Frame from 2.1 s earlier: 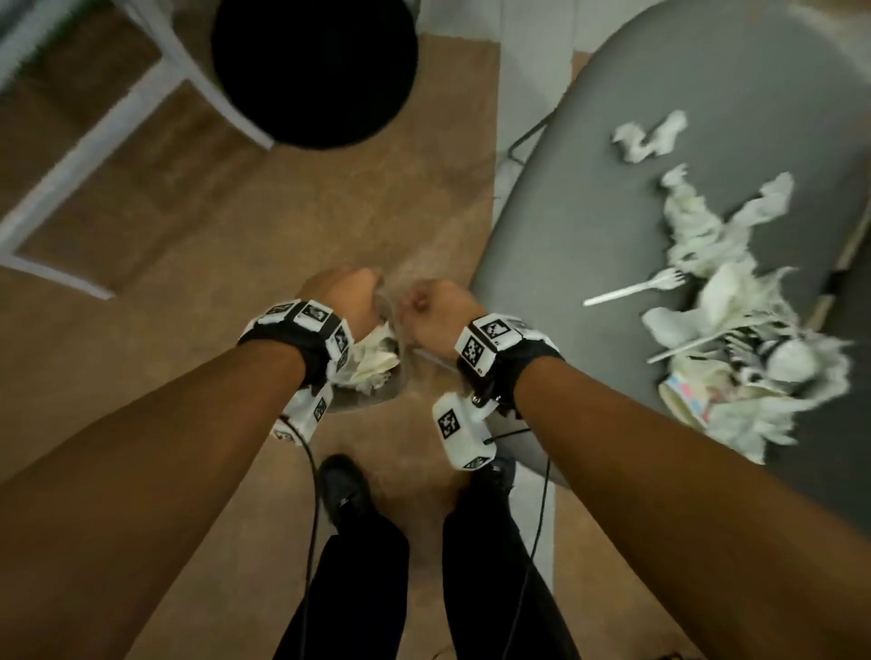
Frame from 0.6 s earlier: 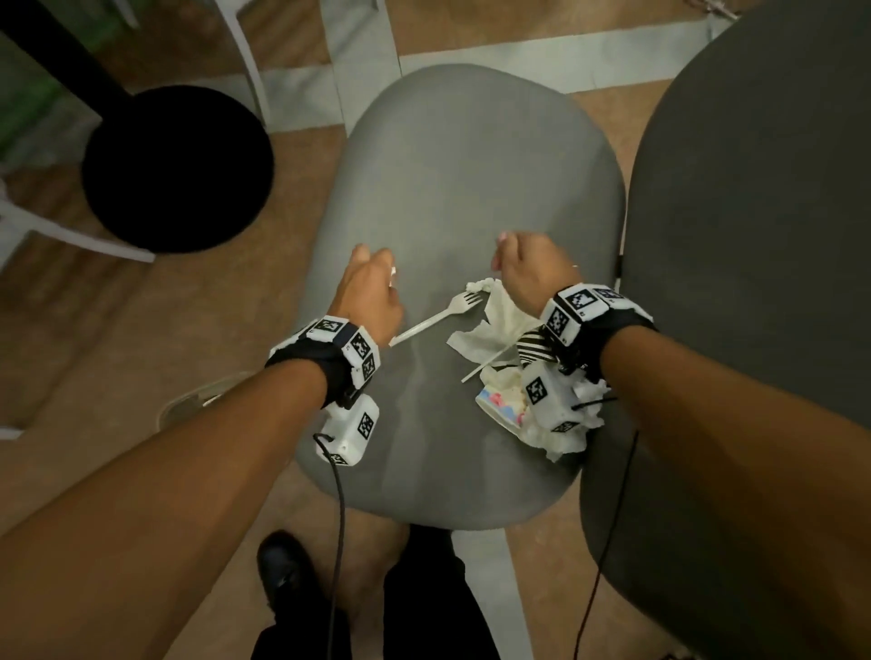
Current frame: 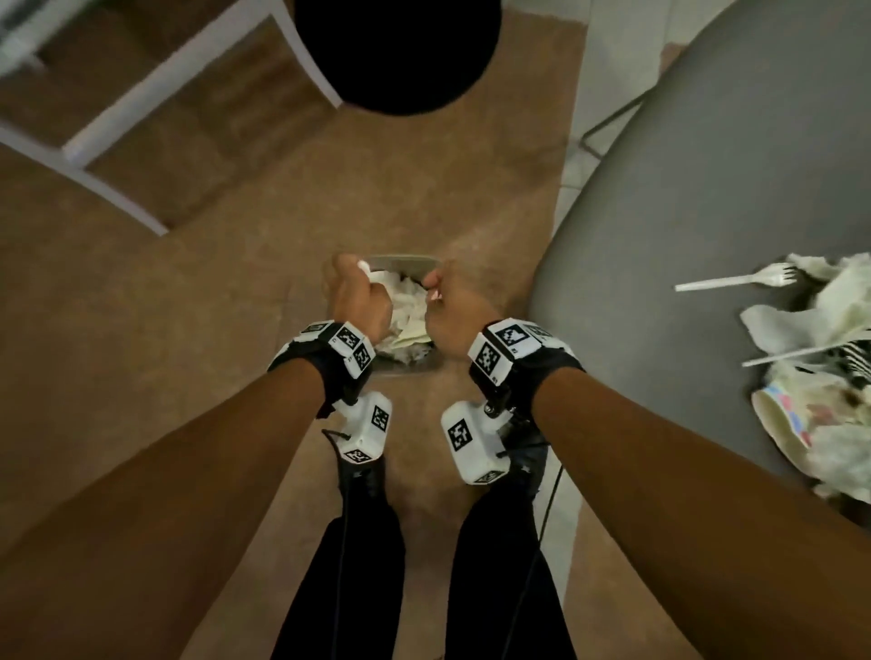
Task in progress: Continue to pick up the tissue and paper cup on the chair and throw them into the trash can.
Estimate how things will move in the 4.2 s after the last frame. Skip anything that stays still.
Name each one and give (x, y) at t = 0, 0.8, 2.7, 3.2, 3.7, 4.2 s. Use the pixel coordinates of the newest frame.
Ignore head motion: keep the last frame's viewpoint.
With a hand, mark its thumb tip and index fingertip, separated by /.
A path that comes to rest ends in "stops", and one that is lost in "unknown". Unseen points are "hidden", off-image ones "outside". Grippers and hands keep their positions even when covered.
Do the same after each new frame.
wide folded tissue: (810, 316) (810, 316) (413, 308) (398, 309) hidden hidden
black-and-white striped paper cup with tissue: (855, 362) (855, 362) hidden hidden hidden outside
left hand: (372, 286)/(367, 273) (561, 226)/(572, 216) (344, 323)/(349, 324) (364, 307)/(371, 288) (691, 251)/(692, 237) (801, 419)/(860, 383)
right hand: (436, 308)/(426, 287) (580, 281)/(575, 264) (413, 316)/(429, 323) (414, 295)/(418, 289) (819, 246)/(793, 226) outside

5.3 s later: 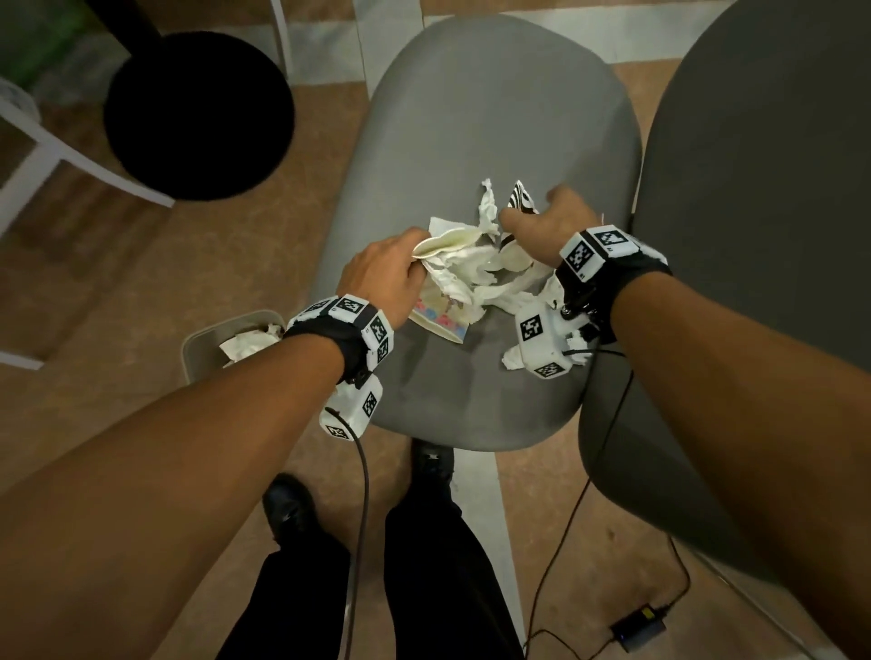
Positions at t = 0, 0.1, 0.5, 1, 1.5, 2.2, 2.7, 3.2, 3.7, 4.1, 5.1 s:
black-and-white striped paper cup with tissue: (517, 225) (511, 217) (414, 259) (324, 262) (184, 354) (246, 350) (263, 351) stops
colorful paper cup with tissue: (442, 310) (439, 309) (436, 310) (433, 312) (430, 313) (430, 313) (430, 313) (458, 318) (461, 301) (463, 281) (219, 360)
small twisted tissue: (487, 204) (487, 204) (487, 204) (487, 204) (487, 204) (487, 204) (487, 204) (487, 204) (487, 204) (491, 204) (219, 321)
white plastic spoon: hidden hidden hidden hidden (470, 252) (470, 252) (470, 252) (470, 252) (478, 268) hidden hidden
left hand: (419, 261)/(431, 248) (413, 262)/(423, 251) (391, 260)/(395, 264) (320, 273)/(331, 259) (187, 365)/(187, 353) (259, 373)/(260, 355) (239, 309)/(255, 310) (458, 342)/(476, 275) (463, 324)/(460, 269) (473, 307)/(465, 255) (241, 380)/(186, 336)
right hand: (510, 205)/(545, 200) (500, 199)/(538, 197) (444, 222)/(441, 201) (338, 218)/(333, 212) (209, 342)/(197, 316) (266, 358)/(270, 346) (245, 316)/(249, 327) (521, 271)/(517, 256) (511, 279)/(510, 255) (508, 242)/(482, 218) (232, 342)/(224, 328)

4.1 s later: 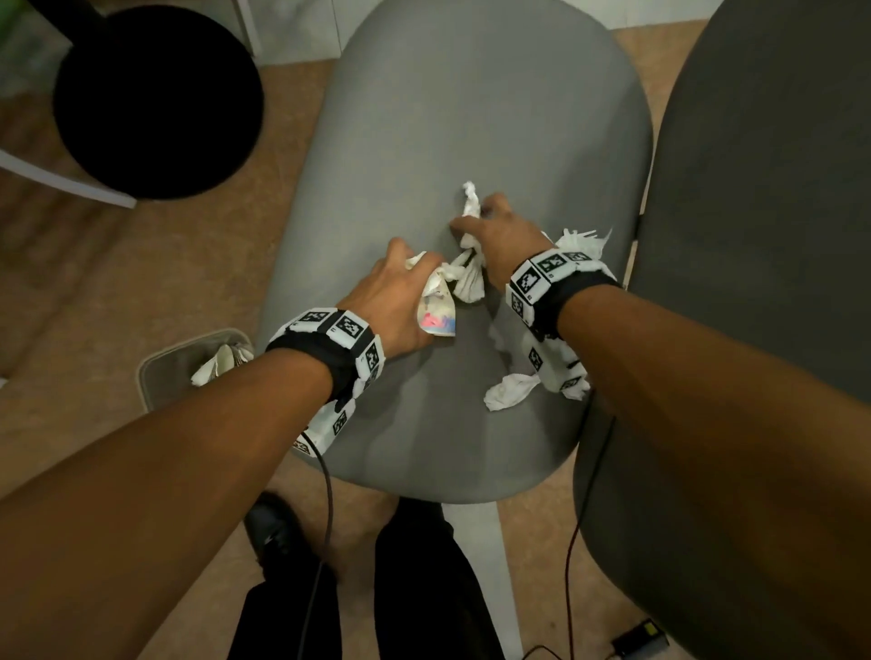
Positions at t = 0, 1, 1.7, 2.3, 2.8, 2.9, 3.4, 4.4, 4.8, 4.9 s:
colorful paper cup with tissue: (437, 308) (161, 401) (225, 383) hidden hidden hidden hidden hidden hidden hidden
small twisted tissue: (471, 211) (152, 361) hidden hidden hidden hidden hidden hidden hidden hidden
long torn tissue: (578, 252) (578, 252) (578, 252) (578, 252) (578, 252) (547, 296) (528, 294) (284, 311) (183, 407) (195, 405)
white plastic fork: (518, 248) (518, 248) (518, 248) (518, 248) (518, 248) (518, 248) (542, 238) (266, 268) (178, 365) (190, 359)
left hand: (448, 339)/(440, 275) (184, 425)/(120, 374) (241, 419)/(228, 385) (187, 348)/(188, 314) (501, 343)/(509, 300) (523, 349)/(533, 309) (516, 276)/(527, 222) (262, 360)/(273, 338) (177, 437)/(184, 410) (187, 434)/(192, 407)
right hand: (492, 257)/(462, 227) (170, 384)/(156, 370) (234, 407)/(242, 387) (221, 355)/(211, 354) (551, 340)/(568, 327) (549, 347)/(582, 328) (551, 318)/(593, 287) (257, 356)/(266, 334) (174, 428)/(189, 406) (187, 426)/(197, 408)

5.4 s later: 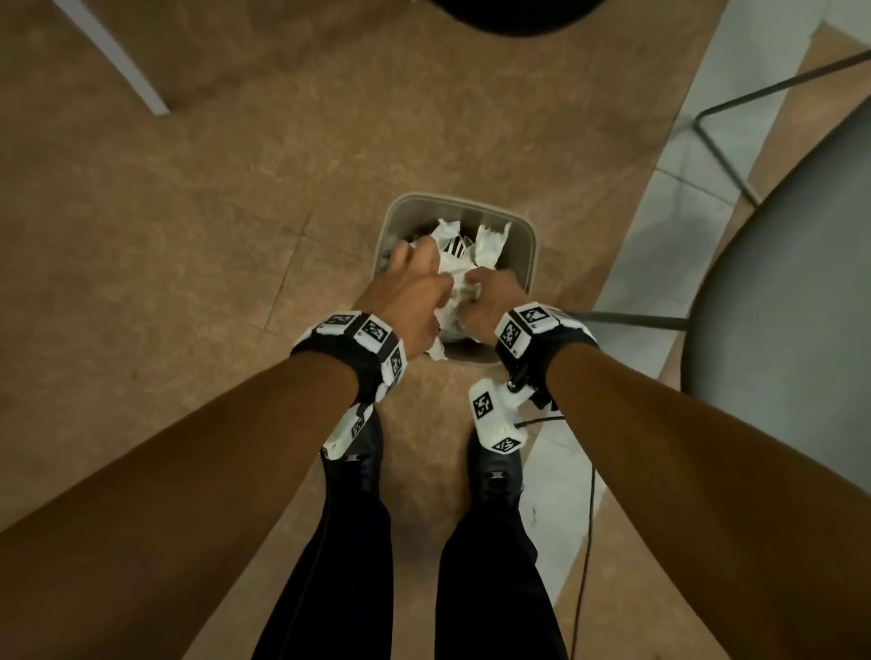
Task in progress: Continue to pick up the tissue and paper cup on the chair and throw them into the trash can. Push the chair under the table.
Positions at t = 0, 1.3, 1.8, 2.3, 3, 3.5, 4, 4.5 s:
long torn tissue: (460, 283) (592, 290) hidden hidden hidden hidden hidden hidden

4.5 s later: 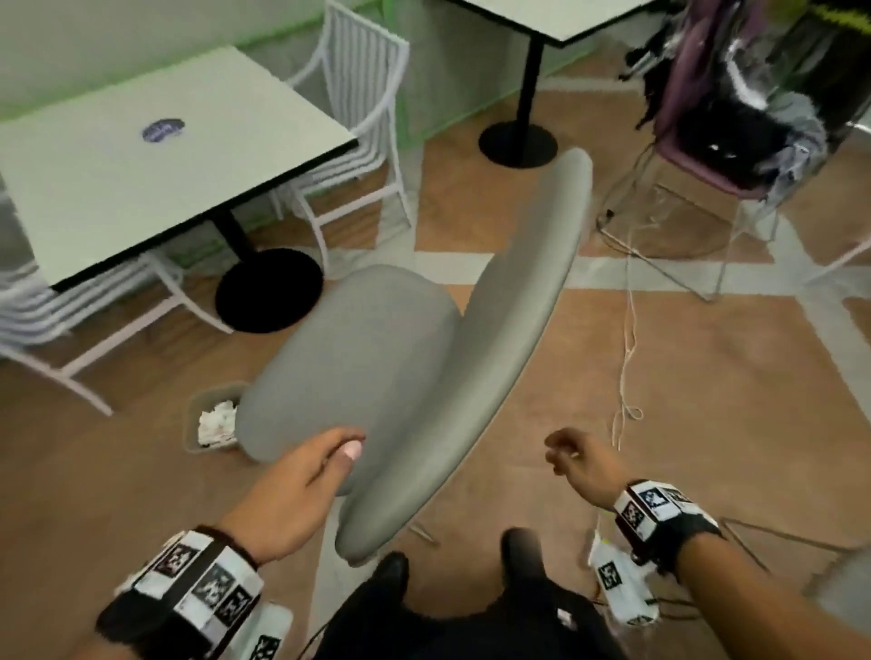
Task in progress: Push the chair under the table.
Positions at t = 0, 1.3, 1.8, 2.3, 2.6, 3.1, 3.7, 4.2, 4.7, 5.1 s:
left hand: (356, 445)/(371, 437) (432, 345)/(432, 402) (416, 360)/(414, 424) (401, 396)/(403, 459) (360, 384)/(355, 441) (358, 404)/(352, 444) (291, 354)/(286, 387) (220, 290)/(217, 317) (180, 234)/(177, 264) (144, 202)/(143, 232)
right hand: (552, 461)/(548, 456) (518, 243)/(556, 257) (518, 247)/(546, 266) (526, 273)/(561, 296) (500, 275)/(530, 298) (517, 244)/(556, 263) (468, 214)/(506, 228) (400, 178)/(433, 195) (348, 144)/(378, 159) (310, 121)/(341, 137)

